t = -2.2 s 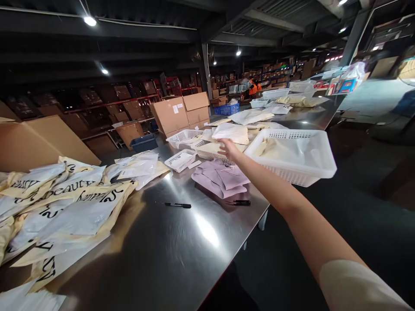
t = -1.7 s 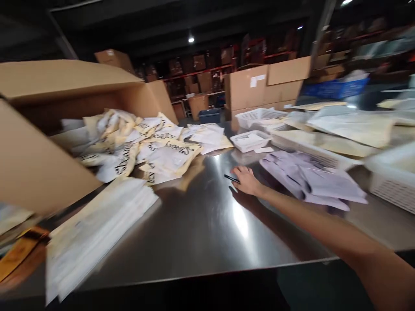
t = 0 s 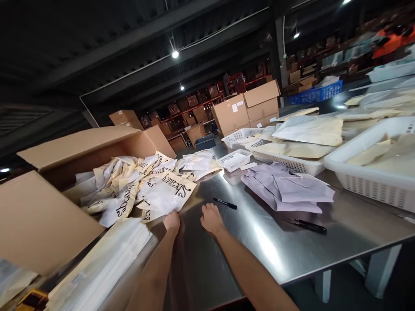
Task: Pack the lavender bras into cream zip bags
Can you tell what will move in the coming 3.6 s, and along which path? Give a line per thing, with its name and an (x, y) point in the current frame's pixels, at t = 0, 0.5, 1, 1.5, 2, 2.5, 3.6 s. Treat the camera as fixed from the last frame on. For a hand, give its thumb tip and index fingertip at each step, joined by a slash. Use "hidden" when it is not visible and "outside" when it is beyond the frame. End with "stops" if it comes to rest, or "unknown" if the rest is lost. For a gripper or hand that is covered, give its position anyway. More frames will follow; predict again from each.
cream zip bag: (166, 194) (178, 206) (179, 228) (171, 240) (176, 261) (185, 261) (207, 266)
left hand: (183, 209)/(179, 209) (181, 237)/(183, 234) (189, 248)/(189, 256) (119, 256)/(129, 246) outside (158, 305)/outside outside/(198, 308)
right hand: (204, 216)/(203, 213) (208, 207)/(207, 205) (210, 195)/(209, 196) (217, 193)/(220, 191) (212, 300)/outside (238, 265)/(263, 292) (244, 278)/(258, 297)

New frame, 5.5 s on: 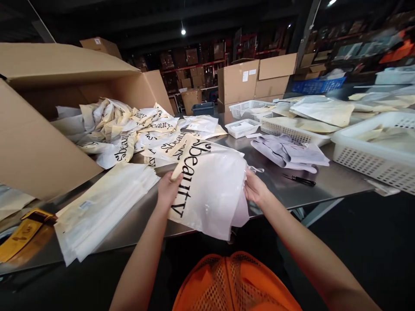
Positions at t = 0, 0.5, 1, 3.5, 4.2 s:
cream zip bag: (209, 186) (199, 187) (256, 186) stops
lavender bra: hidden (337, 141) (213, 199) (212, 194) (204, 202)
left hand: (183, 173)/(181, 174) (212, 185)/(205, 175) (190, 234)/(191, 242) (132, 188)/(127, 190) (185, 158)/(185, 161)

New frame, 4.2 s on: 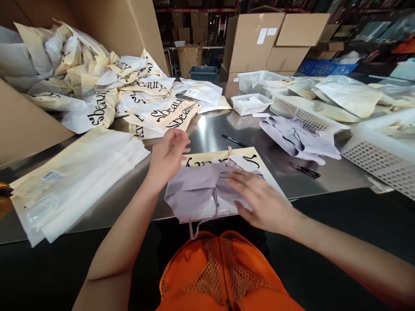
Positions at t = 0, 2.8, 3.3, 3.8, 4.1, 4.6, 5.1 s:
cream zip bag: (250, 164) (248, 198) (257, 200) (263, 192) (289, 173) (233, 153) (229, 150)
lavender bra: (207, 190) (239, 212) (248, 215) (240, 189) hidden hidden hidden
left hand: (190, 133)/(188, 137) (222, 216)/(219, 220) (213, 211)/(214, 213) (183, 190)/(192, 187) (196, 147)/(188, 150) (175, 131)/(170, 130) unknown
right hand: (239, 197)/(224, 178) (246, 260)/(235, 245) (220, 234)/(213, 232) (301, 187)/(281, 185) (322, 141)/(303, 145) (291, 138)/(302, 130) (301, 130)/(296, 112)

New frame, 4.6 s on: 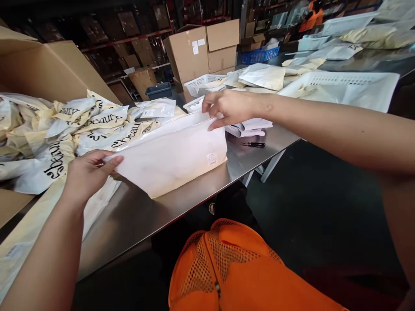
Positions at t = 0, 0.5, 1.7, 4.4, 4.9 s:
cream zip bag: (172, 155) (172, 155) (185, 158) (266, 70) (266, 70)
pile of lavender bras: (250, 128) (250, 128) (250, 128) (236, 115) (221, 117)
right hand: (209, 129)/(218, 119) (217, 119)/(211, 108) (235, 122)/(245, 112) (247, 116)/(241, 111) (207, 126)/(209, 121)

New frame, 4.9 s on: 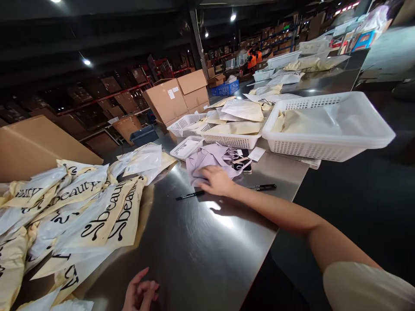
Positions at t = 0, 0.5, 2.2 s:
right hand: (200, 181)/(200, 171) (239, 171)/(244, 164) unknown

